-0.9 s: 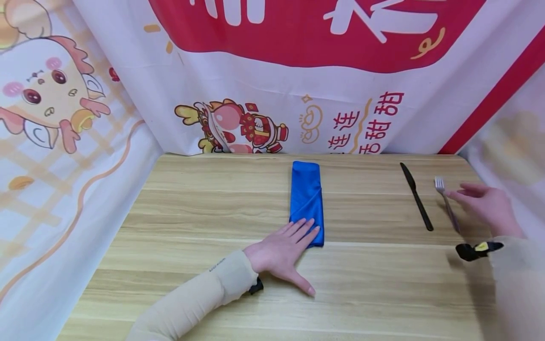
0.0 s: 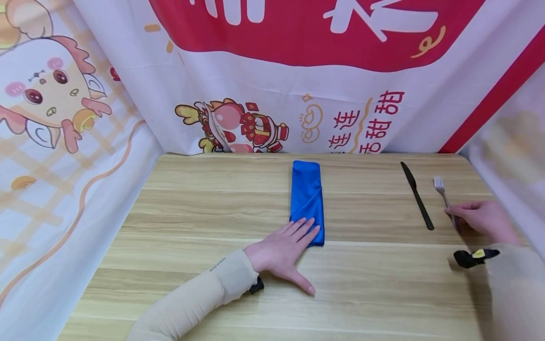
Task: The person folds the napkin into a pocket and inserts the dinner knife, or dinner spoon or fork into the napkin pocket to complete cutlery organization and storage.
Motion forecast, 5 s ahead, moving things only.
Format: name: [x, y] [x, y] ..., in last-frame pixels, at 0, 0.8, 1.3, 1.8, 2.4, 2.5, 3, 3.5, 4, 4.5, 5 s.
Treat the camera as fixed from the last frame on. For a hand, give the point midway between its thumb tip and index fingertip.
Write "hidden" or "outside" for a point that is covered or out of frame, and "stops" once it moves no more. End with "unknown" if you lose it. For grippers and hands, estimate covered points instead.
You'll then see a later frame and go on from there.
silver fork: [447, 204] [446, 201] [431, 170] [395, 164] [339, 180] [333, 185] [324, 184] [324, 182] [329, 176] [319, 162] [304, 177]
right hand: [444, 210] [440, 202] [420, 181] [385, 176] [331, 190] [326, 193] [316, 195] [321, 178] [329, 162] [318, 154] [302, 165]

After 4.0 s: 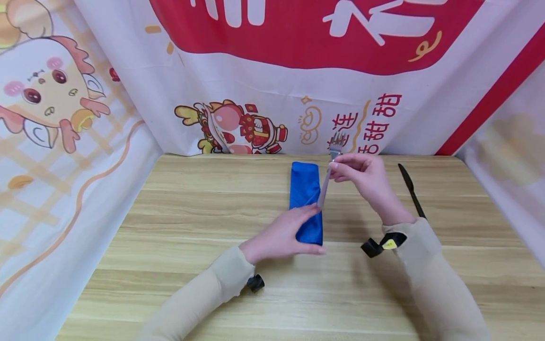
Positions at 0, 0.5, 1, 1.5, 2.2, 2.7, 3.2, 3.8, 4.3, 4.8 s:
silver fork: [328, 177] [318, 163] [303, 178] [299, 186] [299, 197] stops
left hand: [318, 228] [316, 250] stops
right hand: [328, 163] [316, 155] [301, 167] [295, 182] [297, 188] [295, 184] [301, 175] [342, 143] [379, 149] [411, 170]

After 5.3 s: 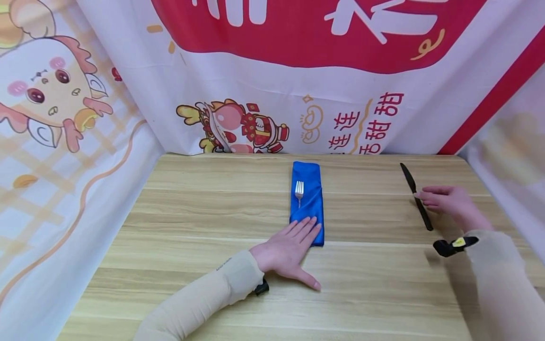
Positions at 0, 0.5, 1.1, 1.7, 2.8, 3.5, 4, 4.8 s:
black dinner knife: [416, 196] [417, 196] [417, 196] [418, 191] [393, 162] [345, 169] [324, 176] [328, 180]
right hand: [414, 192] [412, 201] [413, 200] [412, 196] [380, 181] [335, 186] [316, 192] [326, 169]

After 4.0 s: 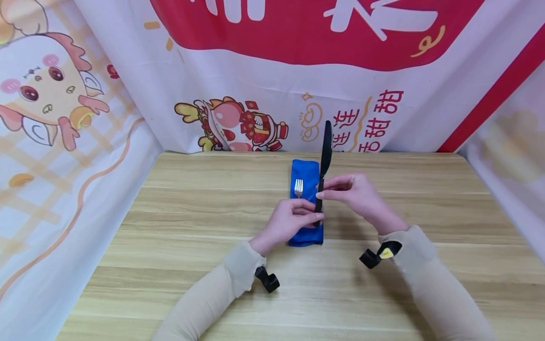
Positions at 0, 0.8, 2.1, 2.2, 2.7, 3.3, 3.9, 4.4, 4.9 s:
black dinner knife: [323, 174] [327, 178] [333, 150] [331, 150] [321, 155] [318, 158] [314, 172] [313, 181] [312, 184]
left hand: [317, 212] [317, 217] [317, 243] [317, 244] [317, 248] [316, 248] unknown
right hand: [315, 190] [325, 167] [333, 141] [330, 141] [320, 148] [317, 149] [312, 166] [309, 180] [308, 180]

